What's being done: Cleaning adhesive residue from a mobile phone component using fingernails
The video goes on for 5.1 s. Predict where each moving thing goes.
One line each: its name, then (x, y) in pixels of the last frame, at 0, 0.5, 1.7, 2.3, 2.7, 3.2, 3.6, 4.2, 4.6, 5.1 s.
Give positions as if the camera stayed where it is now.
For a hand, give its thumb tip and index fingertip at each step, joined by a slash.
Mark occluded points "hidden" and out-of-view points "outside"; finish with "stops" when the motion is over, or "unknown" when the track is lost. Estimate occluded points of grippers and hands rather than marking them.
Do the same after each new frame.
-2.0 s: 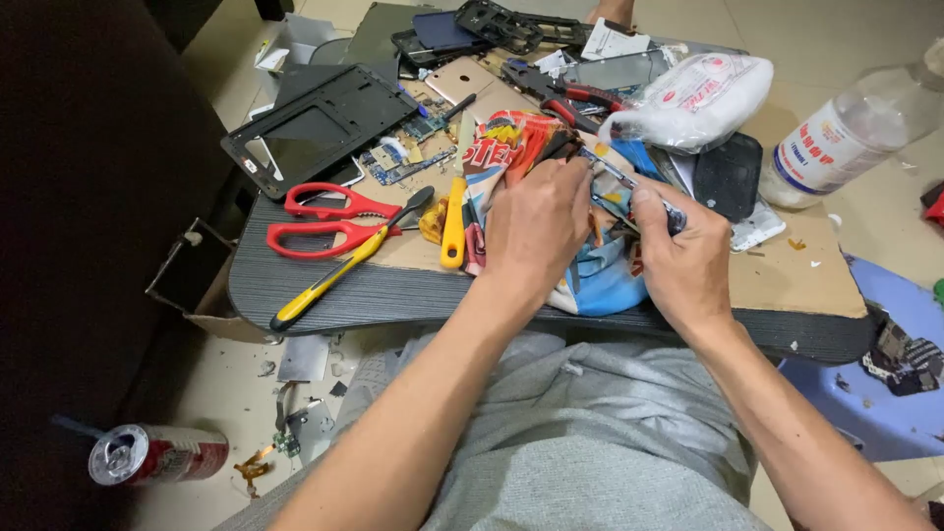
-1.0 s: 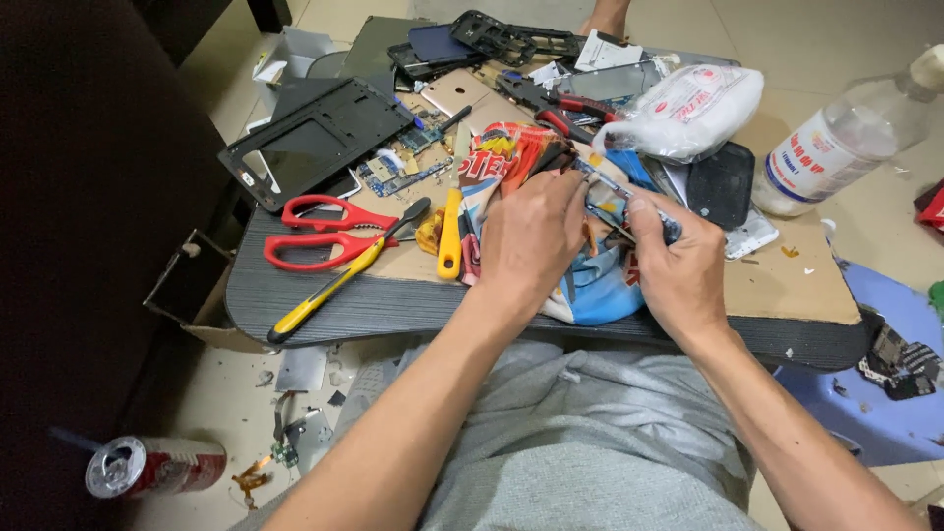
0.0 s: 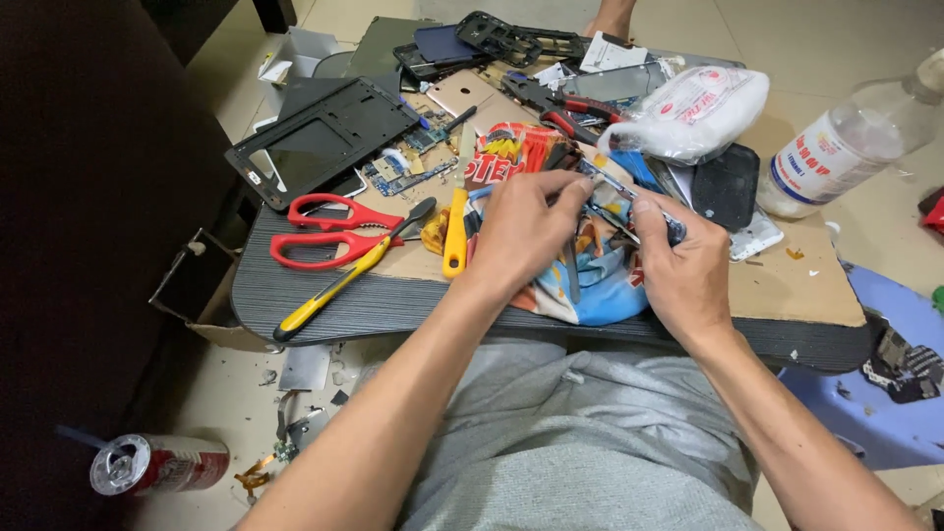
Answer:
thin metal tweezers: (558, 193) (553, 190) (556, 192) (573, 178) (555, 144) (540, 153) (544, 153) (542, 154) (544, 153) (549, 152)
left hand: (578, 187)/(596, 183) (576, 180)/(592, 175) (579, 183)/(590, 182) (569, 187)/(570, 172) (579, 154)/(585, 173) (570, 166)/(569, 159) (580, 161)/(572, 151) (572, 157)/(575, 149) stops
right hand: (642, 205)/(620, 192) (639, 207)/(619, 192) (639, 210)/(616, 195) (657, 195)/(627, 209) (636, 199)/(621, 180) (630, 200)/(614, 186) stops

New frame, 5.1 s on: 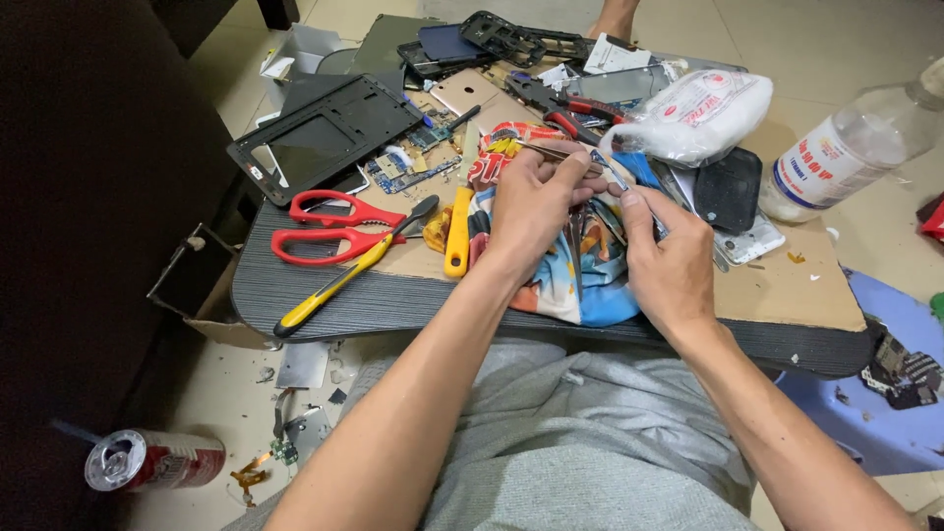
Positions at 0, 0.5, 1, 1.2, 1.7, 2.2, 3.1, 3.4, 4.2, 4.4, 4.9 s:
thin metal tweezers: (553, 153) (558, 155) (562, 157) (569, 165) (561, 158) (560, 156) (572, 176) (569, 185) (570, 189) (577, 195) hidden
left hand: (581, 154)/(582, 146) (584, 160)/(585, 149) (588, 164)/(593, 150) (594, 174)/(599, 161) (586, 162)/(587, 149) (586, 159)/(584, 150) (591, 177)/(595, 164) (588, 185)/(589, 172) (588, 187)/(593, 179) (593, 191)/(600, 182) (587, 195)/(591, 185)
right hand: (636, 198)/(610, 190) (636, 197)/(610, 189) (639, 196)/(611, 191) (637, 198)/(609, 196) (638, 196)/(606, 197) (637, 195)/(604, 199) (632, 199)/(600, 207) stops

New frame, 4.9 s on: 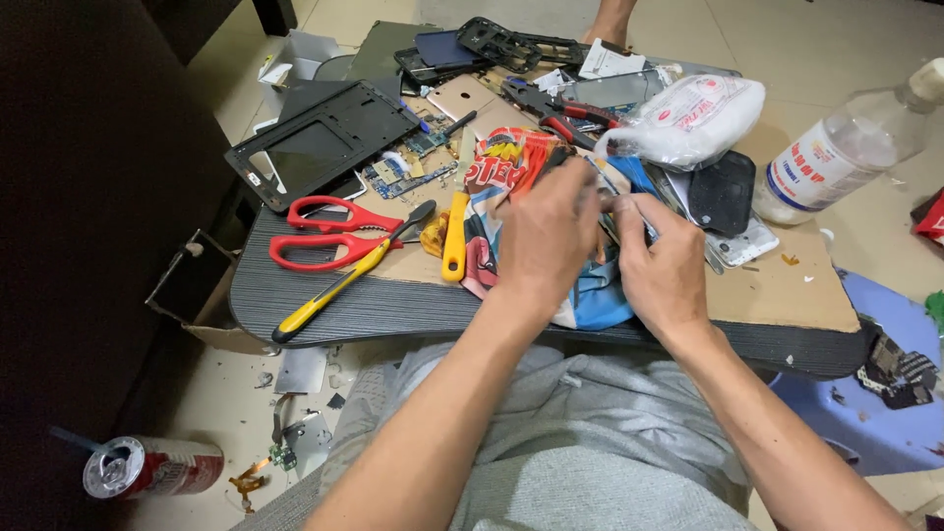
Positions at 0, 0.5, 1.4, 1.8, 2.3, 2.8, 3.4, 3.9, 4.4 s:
right hand: (629, 203)/(599, 210) (629, 203)/(599, 210) (631, 198)/(602, 210) (628, 197)/(601, 207) (636, 197)/(605, 206) (631, 191)/(608, 174) stops

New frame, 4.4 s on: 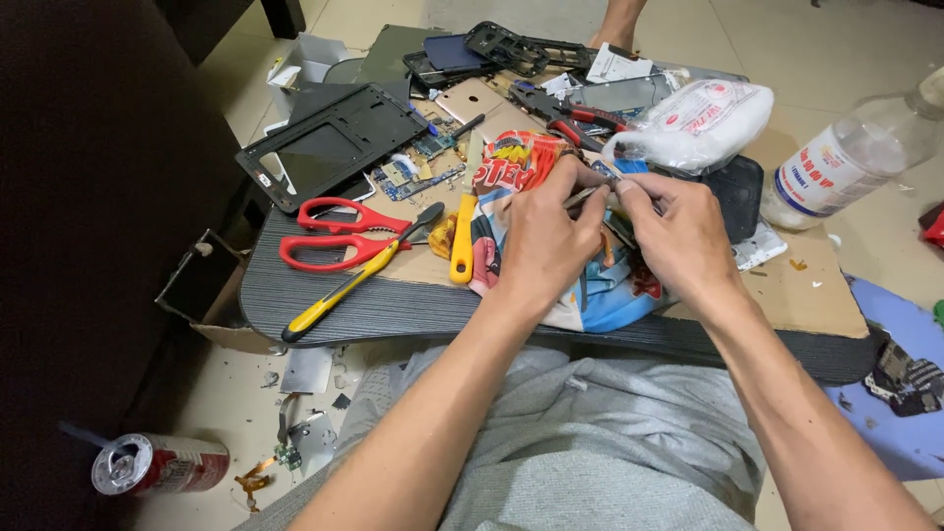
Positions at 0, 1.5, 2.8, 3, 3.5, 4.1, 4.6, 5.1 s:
thin metal tweezers: (581, 196) (582, 195) (581, 191) (580, 190) (579, 188) (577, 190) (568, 188) (563, 186)

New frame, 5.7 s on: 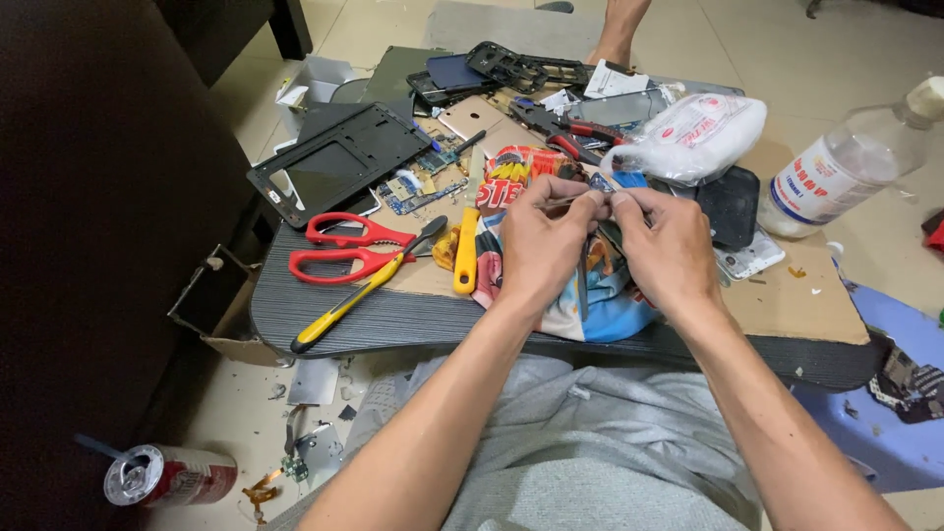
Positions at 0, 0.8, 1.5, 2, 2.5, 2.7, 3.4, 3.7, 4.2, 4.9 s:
left hand: (596, 195)/(592, 191) (594, 185)/(593, 181) (605, 178)/(602, 173) (605, 179)/(603, 176) (605, 181)/(603, 178) (597, 181)/(595, 178) (602, 184)/(598, 181) (600, 182)/(598, 181) (601, 186)/(598, 183) (594, 205)/(595, 202)
right hand: (623, 202)/(607, 196) (630, 198)/(611, 195) (637, 193)/(618, 198) (643, 196)/(623, 198) (639, 198)/(620, 199) stops

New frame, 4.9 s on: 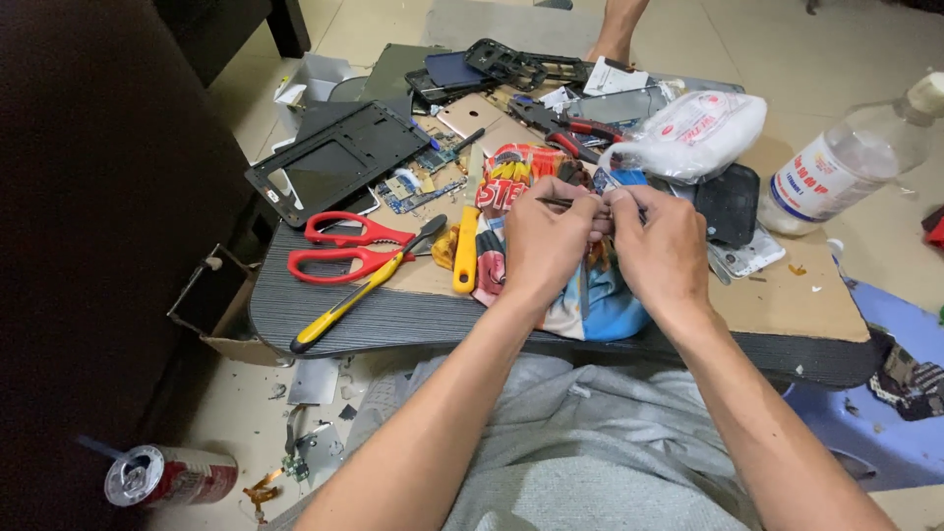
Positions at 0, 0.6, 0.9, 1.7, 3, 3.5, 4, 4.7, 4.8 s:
narrow blue phone circuit board: (606, 184) (603, 184) (601, 184) (604, 186) (600, 182) (600, 182) (607, 184) (595, 210) (595, 211)
thin metal tweezers: (566, 205) (549, 193) (548, 192) (542, 194) (542, 192) (544, 190) (539, 189) (557, 192) (557, 193)
left hand: (591, 203)/(591, 201) (588, 183)/(583, 177) (587, 183)/(583, 179) (575, 187)/(577, 187) (581, 185)/(580, 184) (583, 183)/(582, 181) (575, 180)/(574, 179) (569, 199)/(579, 186) (576, 206)/(575, 192)
right hand: (629, 194)/(605, 199) (621, 196)/(600, 195) (620, 196)/(598, 198) (610, 204)/(592, 202) (612, 200)/(596, 197) (613, 201)/(594, 197) (625, 193)/(605, 196) (618, 183)/(614, 176) (620, 179)/(612, 177)

